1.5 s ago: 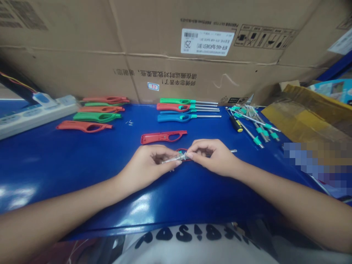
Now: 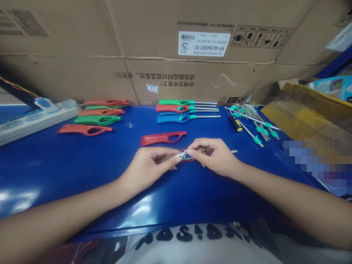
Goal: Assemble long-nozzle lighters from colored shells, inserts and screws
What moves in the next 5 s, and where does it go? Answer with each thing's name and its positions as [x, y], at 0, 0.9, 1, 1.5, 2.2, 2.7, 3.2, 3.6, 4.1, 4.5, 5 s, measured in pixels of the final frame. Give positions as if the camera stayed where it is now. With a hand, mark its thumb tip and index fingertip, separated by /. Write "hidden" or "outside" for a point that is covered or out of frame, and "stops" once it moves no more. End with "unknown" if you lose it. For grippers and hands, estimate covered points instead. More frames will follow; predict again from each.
red lighter body with metal nozzle: [185, 157] [184, 157] [184, 157] [180, 157] [178, 158] [178, 158] [177, 158] [177, 160] [175, 163] stops
clear fuel tank insert: [172, 156] [172, 156] [170, 156] [163, 160] [165, 160] [165, 159] [165, 161] [166, 164] [168, 166] [169, 169] [171, 169]
left hand: [182, 159]/[184, 156] [182, 159]/[183, 156] [179, 159]/[180, 154] [168, 162]/[169, 160] [168, 161]/[167, 159] [164, 159]/[166, 159] [163, 163]/[164, 161] [167, 165]/[167, 166] [167, 165]/[169, 166] [171, 171]/[169, 171] [170, 169]/[170, 170]
right hand: [187, 152]/[188, 155] [186, 151]/[186, 155] [187, 150]/[186, 153] [190, 150]/[186, 152] [190, 151]/[186, 153] [190, 152]/[186, 153] [190, 153]/[184, 153] [187, 171]/[176, 161] [186, 174]/[175, 165] [185, 173]/[175, 169] [185, 173]/[175, 170]

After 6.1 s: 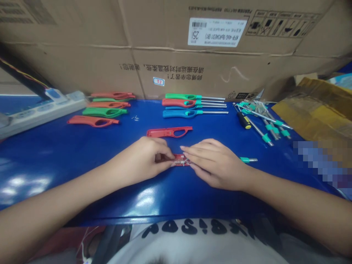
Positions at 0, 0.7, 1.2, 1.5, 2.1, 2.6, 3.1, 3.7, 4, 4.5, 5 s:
red lighter body with metal nozzle: [183, 159] [185, 157] [185, 157] [185, 156] [191, 154] [189, 154] [188, 154] stops
red lighter cover shell: [169, 132] [169, 132] [169, 132] [169, 132] [169, 132] [175, 130] [169, 128] [184, 143] [185, 143] [187, 150] [185, 152]
left hand: [176, 163]/[177, 163] [175, 160]/[176, 159] [173, 160]/[176, 160] [174, 159]/[176, 159] [179, 161]/[190, 154] [169, 142]/[176, 135] [159, 130]/[162, 131] [174, 139]/[178, 140] [181, 148]/[182, 141] [179, 159]/[180, 150] [178, 160]/[180, 152]
right hand: [194, 167]/[182, 159] [200, 158]/[188, 150] [196, 157]/[187, 158] [195, 155]/[188, 154] [223, 147]/[218, 148] [209, 139]/[195, 137] [204, 153]/[202, 150] [202, 149]/[193, 128] [201, 148]/[195, 136] [200, 157]/[194, 146] [198, 160]/[192, 147]

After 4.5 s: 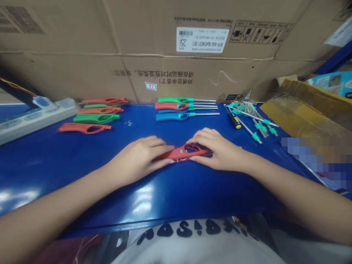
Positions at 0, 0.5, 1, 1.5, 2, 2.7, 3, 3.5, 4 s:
red lighter body with metal nozzle: [181, 158] [180, 158] [180, 159] [181, 155] [181, 161] [182, 155] [183, 145] [183, 159] [181, 157]
red lighter cover shell: [180, 153] [179, 155] [179, 155] [179, 153] [180, 158] [181, 152] [183, 142] [181, 157] [181, 155]
left hand: [173, 161]/[174, 152] [172, 163]/[174, 155] [170, 164]/[172, 155] [172, 158]/[171, 152] [178, 164]/[176, 161] [174, 160]/[180, 154] [168, 148]/[172, 142] [174, 166]/[174, 152] [175, 164]/[172, 154]
right hand: [193, 159]/[187, 148] [191, 161]/[185, 149] [190, 160]/[184, 148] [190, 157]/[191, 150] [186, 162]/[189, 158] [193, 156]/[197, 152] [199, 148]/[202, 145] [190, 161]/[187, 158] [193, 159]/[189, 150]

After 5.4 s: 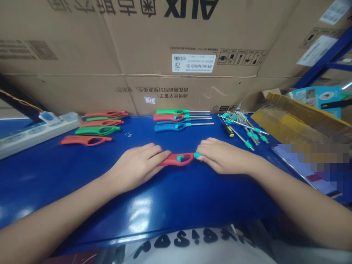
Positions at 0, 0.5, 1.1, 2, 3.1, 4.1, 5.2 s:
red lighter body with metal nozzle: [175, 161] [171, 159] [171, 161] [173, 163] [185, 167] [182, 165] [188, 160]
red lighter cover shell: [174, 159] [170, 157] [170, 158] [172, 162] [183, 165] [180, 163] [187, 159]
black and yellow screwdriver: hidden hidden hidden hidden [211, 112] [140, 125] [195, 138]
left hand: [166, 163]/[170, 154] [172, 165]/[170, 169] [170, 161]/[171, 171] [172, 171]/[172, 170] [169, 176]/[174, 165] [172, 176]/[176, 164] [171, 160]/[172, 160]
right hand: [197, 159]/[202, 162] [196, 159]/[192, 157] [197, 161]/[192, 159] [196, 161]/[193, 160] [209, 115]/[207, 108] [144, 122]/[140, 123] [198, 124]/[195, 134]

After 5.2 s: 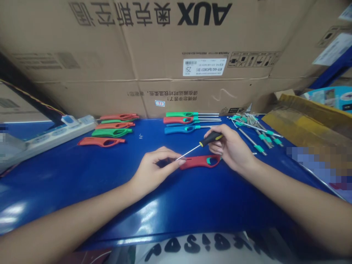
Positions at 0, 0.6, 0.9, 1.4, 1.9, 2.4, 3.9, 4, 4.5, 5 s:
black and yellow screwdriver: [208, 140] [213, 134] [210, 137] [210, 137] [212, 136] [213, 137] [181, 131] [180, 130] [190, 129] [189, 133]
small silver screw: [176, 160] [179, 150] [178, 152] [177, 153] [177, 154] [178, 156] [180, 164] [180, 163] [183, 161] [184, 161]
left hand: [184, 161]/[185, 162] [178, 149]/[180, 150] [177, 148]/[179, 148] [177, 147]/[179, 148] [182, 157]/[182, 152] [183, 160]/[182, 157] [186, 167]/[184, 165] [186, 169]/[185, 168] [186, 174]/[186, 154] [185, 170]/[187, 158]
right hand: [211, 127]/[208, 137] [219, 122]/[216, 130] [214, 124]/[211, 133] [214, 125]/[210, 133] [218, 123]/[214, 132] [218, 123]/[214, 132] [179, 143]/[155, 116] [175, 145]/[161, 117] [180, 136]/[178, 118] [180, 141]/[176, 124]

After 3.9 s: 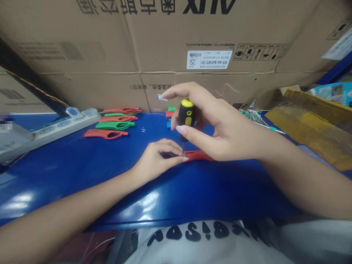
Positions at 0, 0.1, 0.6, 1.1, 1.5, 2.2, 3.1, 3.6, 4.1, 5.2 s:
black and yellow screwdriver: [185, 120] [185, 120] [194, 120] [192, 124] [192, 126] [191, 127] [190, 125] [192, 127] [191, 132] [189, 126]
left hand: [187, 159]/[185, 158] [188, 161]/[186, 159] [187, 166]/[188, 147] [187, 163]/[188, 151] [187, 163]/[189, 150] [187, 163]/[190, 151] [187, 163]/[188, 155] stops
right hand: [183, 132]/[161, 105] [180, 135]/[166, 107] [184, 127]/[182, 109] [184, 132]/[180, 116] [183, 134]/[177, 117] [185, 136]/[178, 118] [190, 125]/[176, 109] [188, 130]/[177, 114] [193, 130]/[177, 115] [193, 122]/[178, 111]

